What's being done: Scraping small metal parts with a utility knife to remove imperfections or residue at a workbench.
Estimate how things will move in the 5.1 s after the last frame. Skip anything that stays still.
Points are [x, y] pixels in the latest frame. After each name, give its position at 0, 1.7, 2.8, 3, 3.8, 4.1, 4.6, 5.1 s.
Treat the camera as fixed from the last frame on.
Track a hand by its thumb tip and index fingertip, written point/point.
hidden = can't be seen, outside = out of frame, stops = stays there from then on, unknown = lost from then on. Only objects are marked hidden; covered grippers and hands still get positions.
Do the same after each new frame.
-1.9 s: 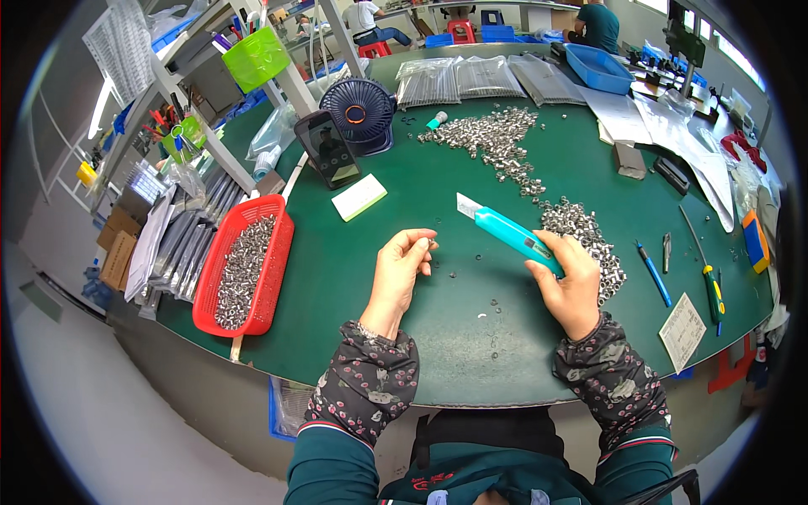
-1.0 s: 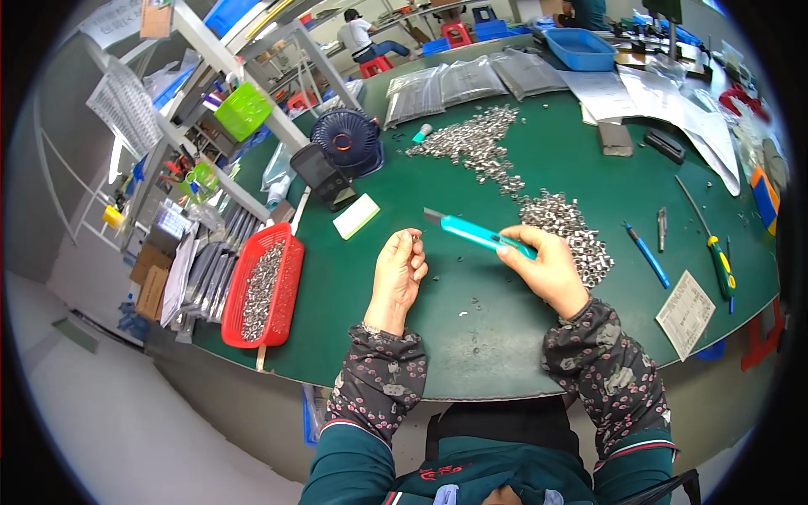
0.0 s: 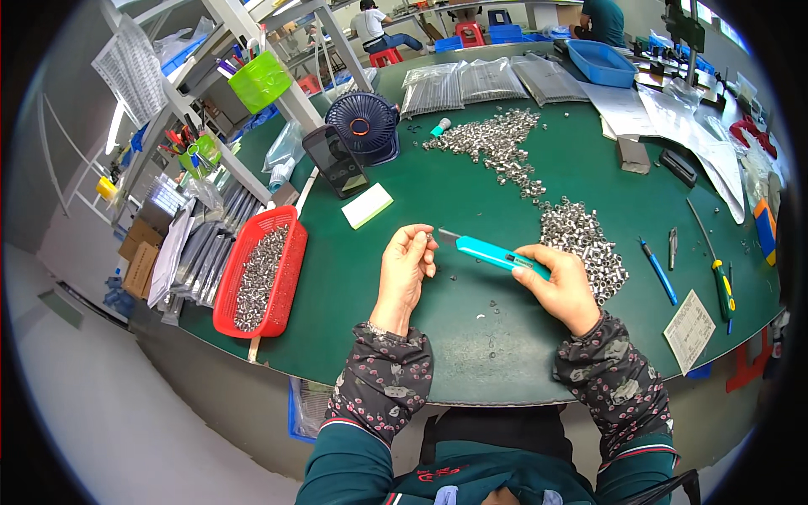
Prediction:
teal utility knife: [496, 255] [496, 240] [550, 179] [570, 170] [546, 187] [511, 231] [491, 265] [486, 271]
small metal part: hidden hidden hidden hidden hidden [440, 242] [422, 238] [431, 249]
left hand: [421, 232]/[430, 231] [421, 232]/[429, 233] [426, 235]/[436, 234] [513, 247]/[509, 245] [521, 257]/[516, 257] [435, 244]/[435, 242] [415, 238]/[420, 234] [424, 244]/[430, 246]
right hand: [518, 272]/[522, 253] [515, 268]/[525, 249] [567, 220]/[567, 211] [584, 210]/[576, 204] [565, 224]/[559, 213] [532, 256]/[535, 244] [510, 288]/[515, 270] [508, 291]/[511, 273]

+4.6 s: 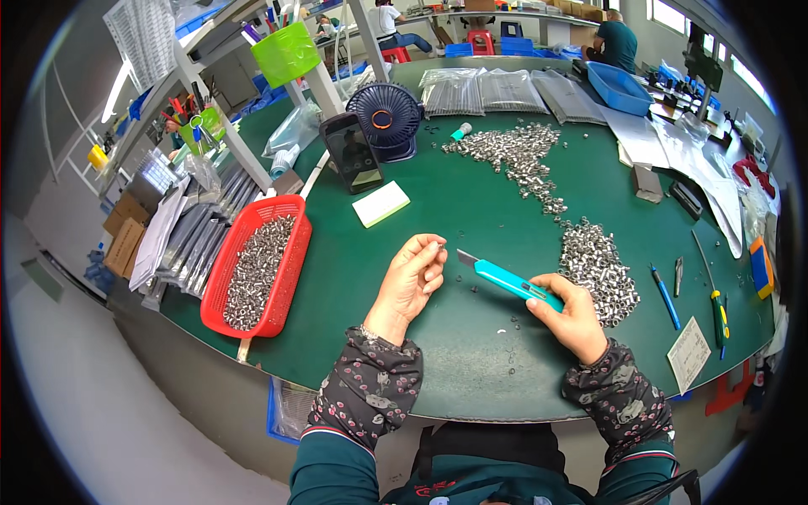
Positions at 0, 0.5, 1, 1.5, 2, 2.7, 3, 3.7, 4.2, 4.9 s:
teal utility knife: [511, 280] [505, 286] [502, 284] [502, 283] [526, 264] [509, 281] [508, 282] [504, 281] [507, 283] [515, 274]
small metal part: [442, 245] [451, 258] [448, 262] [446, 262] [443, 257] stops
left hand: [434, 245]/[440, 241] [443, 252]/[449, 254] [443, 250]/[449, 259] [441, 245]/[447, 268] [436, 243]/[444, 268] [441, 251]/[448, 246] [443, 254]/[448, 246] [447, 257]/[452, 254] [443, 252]/[449, 247] [441, 252]/[447, 247]
right hand: [530, 305]/[534, 286] [527, 308]/[529, 290] [529, 305]/[535, 284] [530, 305]/[537, 283] [549, 290]/[554, 266] [529, 304]/[532, 284] [528, 305]/[531, 286] [531, 304]/[537, 280] [529, 305]/[535, 284] [537, 299]/[544, 277]

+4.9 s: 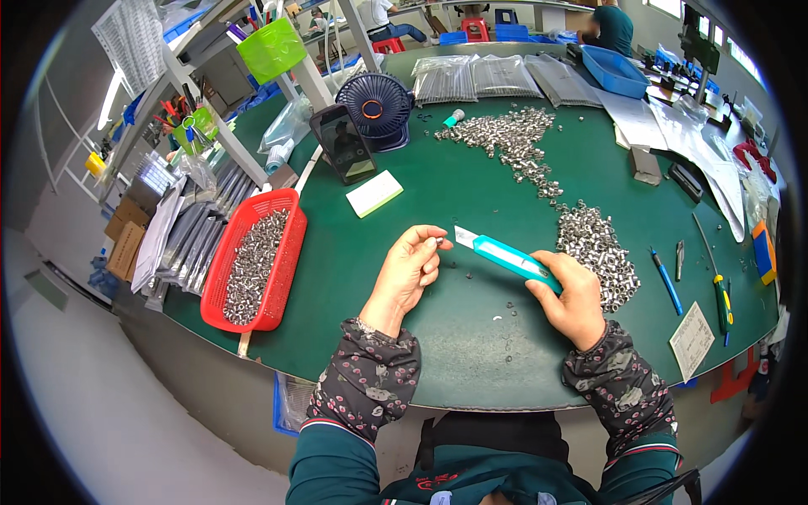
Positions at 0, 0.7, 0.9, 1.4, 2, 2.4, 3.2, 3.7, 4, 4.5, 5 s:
teal utility knife: [510, 259] [503, 270] [502, 267] [533, 246] [511, 265] [511, 266] [577, 184] [524, 238] [506, 268] [503, 271] [510, 262]
left hand: [435, 239]/[441, 234] [439, 244]/[443, 236] [443, 249]/[445, 243] [430, 243]/[437, 237] [439, 242]/[442, 236] [442, 243]/[450, 246] [538, 260]/[534, 249] [440, 243]/[443, 236] [427, 236]/[434, 234] [438, 240]/[446, 241] [430, 232]/[439, 251]
right hand: [532, 284]/[539, 261] [525, 292]/[526, 271] [529, 291]/[535, 263] [553, 270]/[552, 244] [533, 284]/[536, 266] [533, 287]/[540, 266] [588, 221]/[588, 209] [544, 264]/[548, 247] [526, 291]/[530, 272] [524, 292]/[527, 277] [532, 283]/[539, 263]

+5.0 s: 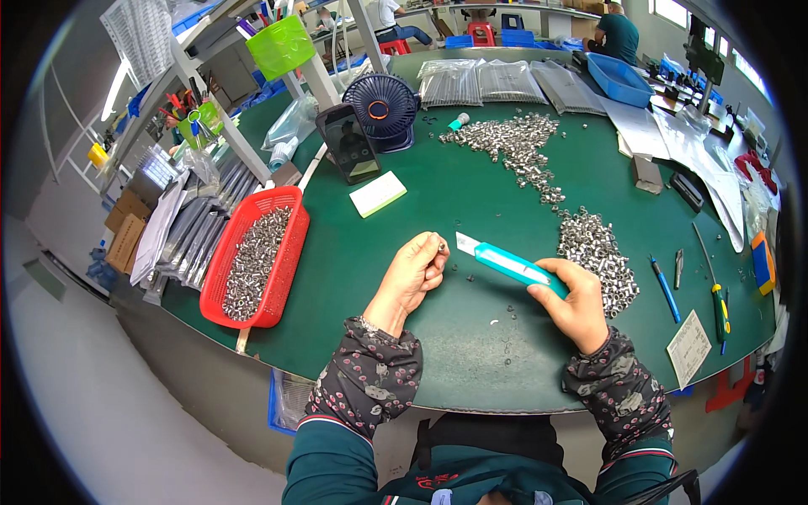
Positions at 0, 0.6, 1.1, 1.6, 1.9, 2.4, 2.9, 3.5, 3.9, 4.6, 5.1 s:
teal utility knife: [513, 265] [514, 260] [509, 270] [507, 272] [510, 274] [508, 271] [526, 246] [503, 268] [501, 268] [503, 271] [516, 257]
left hand: [434, 234]/[442, 252] [435, 236]/[446, 238] [437, 239]/[446, 234] [442, 243]/[449, 239] [448, 247]/[454, 243] [441, 241]/[447, 239] [436, 241]/[443, 238] [440, 241]/[443, 236] [443, 245]/[447, 242] [442, 241]/[447, 238] [434, 235]/[443, 243]
right hand: [533, 287]/[541, 267] [535, 287]/[543, 265] [529, 292]/[536, 273] [527, 295]/[534, 275] [528, 296]/[530, 281] [529, 292]/[537, 273] [540, 278]/[549, 258] [528, 291]/[523, 275] [530, 294]/[529, 264] [529, 294]/[527, 267] [536, 285]/[538, 256]

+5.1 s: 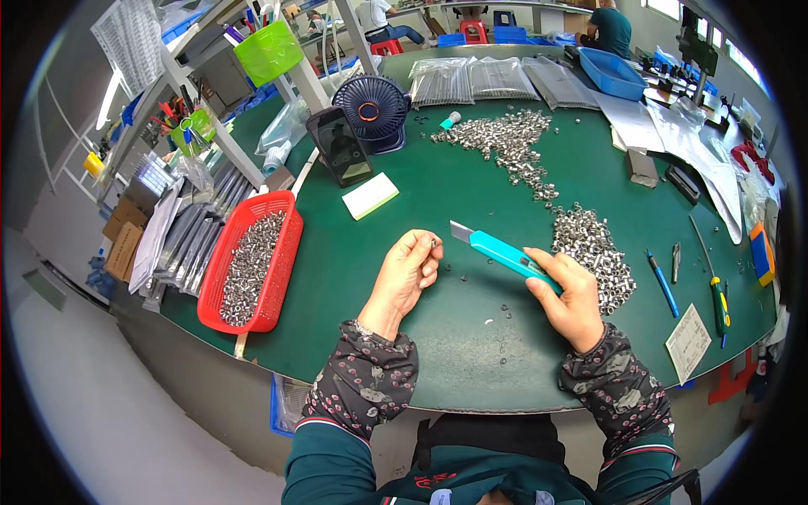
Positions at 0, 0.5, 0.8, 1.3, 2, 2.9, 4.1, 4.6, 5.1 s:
teal utility knife: [509, 256] [499, 267] [497, 272] [516, 246] [606, 195] [585, 195] [490, 277] stops
small metal part: hidden hidden hidden hidden hidden [473, 228] [437, 253] [435, 258] [436, 259]
left hand: [426, 237]/[435, 244] [429, 242]/[438, 237] [431, 242]/[438, 241] [420, 232]/[433, 246] [459, 238]/[461, 241] [466, 225]/[464, 225] [429, 247]/[436, 249] [428, 245]/[435, 258] [428, 245]/[435, 261]
right hand: [530, 284]/[531, 255] [524, 292]/[523, 265] [522, 295]/[521, 269] [540, 271]/[545, 246] [611, 218]/[586, 220] [592, 223]/[569, 218] [517, 300]/[509, 275] [520, 296]/[516, 267] [522, 296]/[519, 266]

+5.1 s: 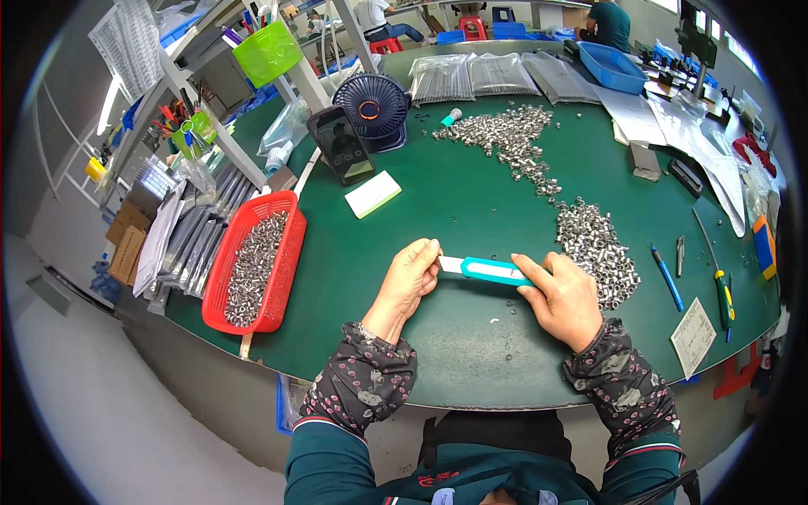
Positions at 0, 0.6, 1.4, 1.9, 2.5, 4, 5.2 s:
teal utility knife: [494, 271] [492, 272] [495, 271] [495, 265] [495, 258] [515, 269] [510, 258]
small metal part: [439, 255] [435, 259] [440, 273] [432, 245] [436, 250] [455, 252] [433, 243]
left hand: [431, 241]/[438, 258] [431, 239]/[433, 267] [443, 252]/[435, 274] [424, 241]/[430, 243] [428, 246]/[433, 249] [460, 243]/[463, 246] [428, 240]/[438, 242]
right hand: [526, 291]/[523, 260] [527, 289]/[521, 258] [539, 281]/[526, 252] [526, 289]/[523, 262] [531, 285]/[529, 252] [543, 286]/[542, 272] [536, 282]/[541, 260]

